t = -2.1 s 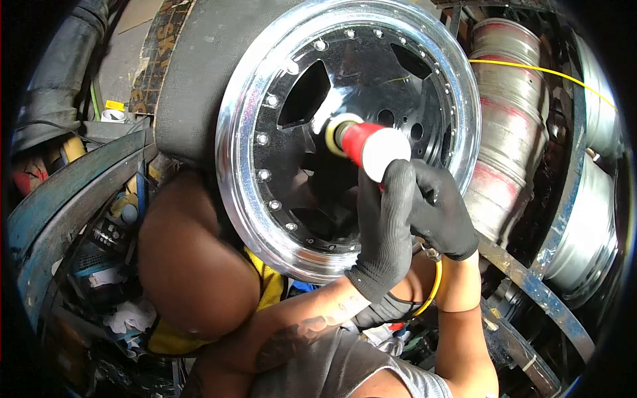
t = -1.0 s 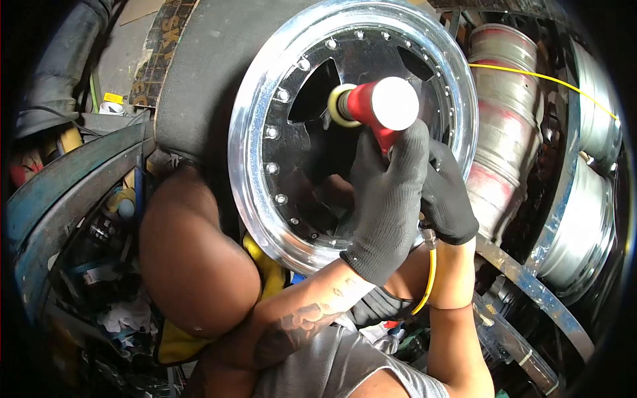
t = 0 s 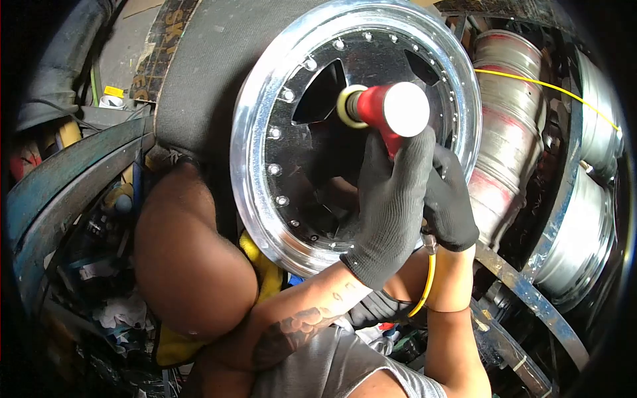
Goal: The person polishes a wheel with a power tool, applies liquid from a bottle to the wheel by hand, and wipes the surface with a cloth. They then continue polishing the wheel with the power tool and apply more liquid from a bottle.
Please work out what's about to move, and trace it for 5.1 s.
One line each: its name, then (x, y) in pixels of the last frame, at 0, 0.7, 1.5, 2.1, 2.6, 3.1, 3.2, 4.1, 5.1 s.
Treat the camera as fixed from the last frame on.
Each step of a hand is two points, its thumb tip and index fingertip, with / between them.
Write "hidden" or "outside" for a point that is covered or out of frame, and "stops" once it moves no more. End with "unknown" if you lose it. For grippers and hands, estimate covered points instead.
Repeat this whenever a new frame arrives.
red pneumatic polisher: (390, 111) (376, 134) (376, 137) (406, 102) (381, 118) (363, 161) (367, 162) (384, 142) (434, 154)
left hand: (418, 135)/(409, 116) (391, 162)/(398, 151) (413, 165)/(411, 143) (429, 122)/(428, 117) (420, 145)/(411, 131) (387, 181)/(395, 162) (391, 181)/(397, 162) (408, 158)/(408, 151) (455, 186)/(437, 168)
right hand: (405, 160)/(390, 150) (388, 199)/(386, 164) (398, 192)/(389, 164) (419, 147)/(400, 144) (399, 171)/(393, 148) (384, 215)/(382, 179) (387, 217)/(386, 179) (401, 193)/(391, 173) (432, 203)/(421, 188)

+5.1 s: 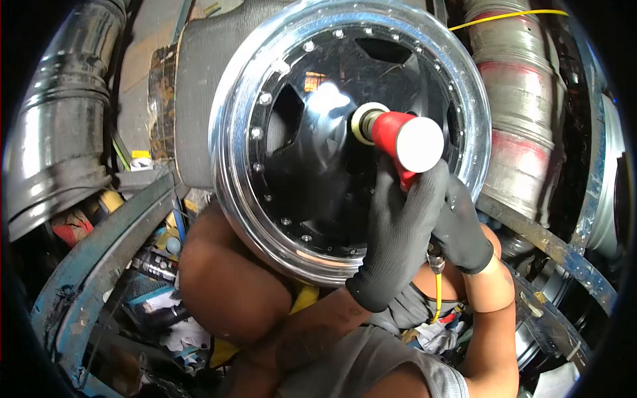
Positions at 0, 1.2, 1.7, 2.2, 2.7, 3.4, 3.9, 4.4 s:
red pneumatic polisher: (404, 141) (378, 144) (404, 108) (342, 140) (447, 117) (422, 308) (389, 332) (383, 328)
black polishing compound bottle with red nozzle: (154, 266) (154, 266) (154, 266) (154, 266) (154, 266) (154, 266) (157, 261) (177, 367)
left hand: (435, 171)/(420, 154) (382, 172)/(388, 168) (412, 130)/(408, 119) (353, 158)/(365, 155) (482, 205)/(473, 173) outside (176, 259)/(165, 251) (202, 373)/(187, 350)
right hand: (412, 198)/(403, 182) (386, 208)/(378, 187) (408, 161)/(396, 149) (368, 195)/(353, 158) (453, 205)/(444, 186) (405, 347)/(415, 336) (397, 358)/(402, 345) (413, 362)/(413, 347)

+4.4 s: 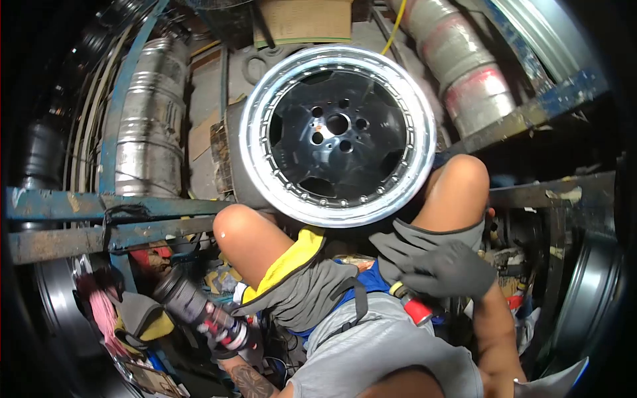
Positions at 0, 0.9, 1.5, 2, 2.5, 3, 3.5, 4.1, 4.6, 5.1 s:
black polishing compound bottle with red nozzle: (201, 312) (167, 185) (218, 278) (152, 127) (214, 144) (207, 155) (209, 160) (210, 148) (219, 143) (194, 139)
left hand: (220, 321)/(215, 302) (135, 211)/(173, 173) (218, 303)/(238, 264) (159, 154)/(162, 126) (210, 157)/(221, 144) (191, 160)/(216, 138) (188, 168)/(211, 142) (201, 157)/(205, 143) (190, 143)/(209, 131) (181, 152)/(183, 131)
right hand: (407, 279)/(405, 262) (293, 303)/(288, 297) (288, 275)/(264, 254) (287, 218)/(287, 202) (279, 161)/(281, 142) (282, 186)/(275, 166) (290, 204)/(279, 176) (284, 190)/(279, 175) (284, 180)/(285, 173) (297, 173)/(298, 150)

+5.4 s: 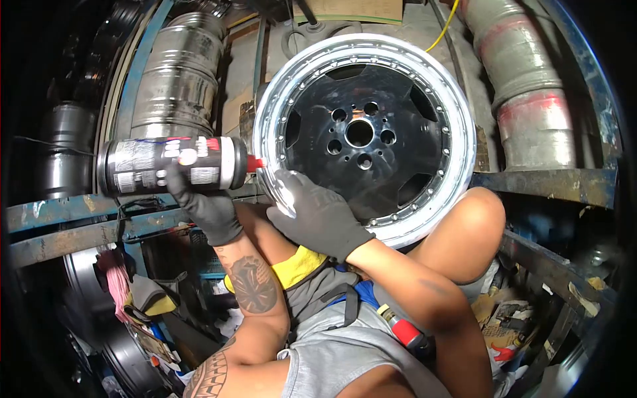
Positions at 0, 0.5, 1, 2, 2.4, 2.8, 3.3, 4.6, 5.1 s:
red pneumatic polisher: (404, 331) (404, 331) (404, 331) (404, 331) (404, 331) (404, 331) (404, 331) (414, 333) (377, 326)
black polishing compound bottle with red nozzle: (175, 166) (191, 154) (200, 156) (188, 163) (217, 149) (206, 257) (223, 274) (216, 264) (216, 264)
left hand: (177, 167)/(179, 144) (168, 155)/(182, 134) (160, 165)/(178, 142) (152, 182)/(167, 156) (183, 174)/(209, 145) (167, 271)/(189, 259) (223, 272)/(221, 268) (397, 330)/(405, 322) (369, 319)/(380, 317)
right hand: (277, 209)/(286, 173) (279, 190)/(266, 168) (308, 151)/(297, 123) (291, 153)/(279, 131) (285, 153)/(258, 113) (287, 176)/(260, 147) (313, 137)/(266, 157) (311, 159)/(308, 130) (300, 167)/(296, 140)

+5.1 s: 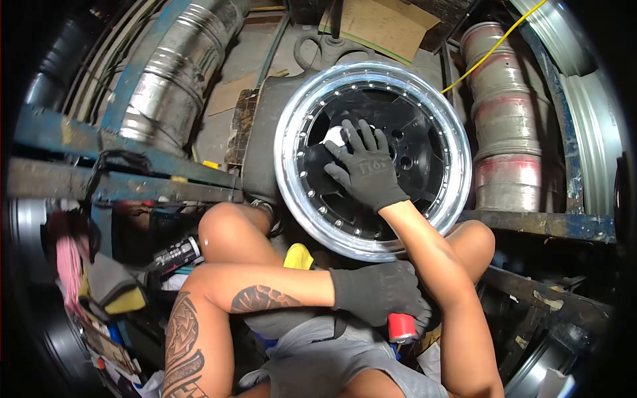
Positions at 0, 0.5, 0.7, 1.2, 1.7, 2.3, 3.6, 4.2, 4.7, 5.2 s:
red pneumatic polisher: (401, 324) (379, 269) (369, 233) (365, 182) (364, 130) (338, 117) (342, 121) (342, 121) (346, 122) (339, 133)
left hand: (393, 318)/(406, 315) (385, 258)/(387, 250) (386, 226)/(388, 209) (364, 184)/(372, 164) (382, 171)/(354, 146) (356, 144)/(334, 133) (359, 150)/(341, 140) (358, 149)/(340, 140) (363, 153)/(345, 143) (366, 157)/(340, 148)
right hand: (330, 168)/(331, 141) (374, 140)/(353, 139) (393, 159)/(350, 156) (381, 231)/(358, 203) (372, 142)/(357, 156) (341, 126)/(341, 139) (336, 127)/(341, 138) (337, 128)/(343, 136) (339, 127)/(347, 137) (333, 135)/(338, 147)

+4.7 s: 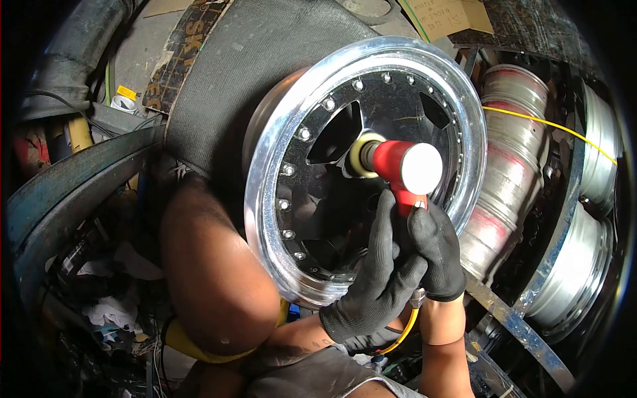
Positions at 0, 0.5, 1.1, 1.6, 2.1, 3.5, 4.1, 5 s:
red pneumatic polisher: (405, 169) (387, 185) (398, 175) (409, 168) (408, 172) (384, 194) (394, 188) (372, 200)
left hand: (420, 260)/(383, 197) (423, 273)/(376, 206) (423, 264)/(378, 198) (419, 278)/(385, 209) (406, 247)/(393, 210) (381, 226)/(395, 204) (384, 223)/(392, 199) (366, 235)/(380, 203)
right hand: (413, 208)/(392, 193) (403, 229)/(377, 211) (406, 218)/(386, 200) (422, 210)/(392, 210) (421, 212)/(390, 210) (396, 234)/(379, 213) (407, 224)/(388, 205) (390, 239)/(375, 221)

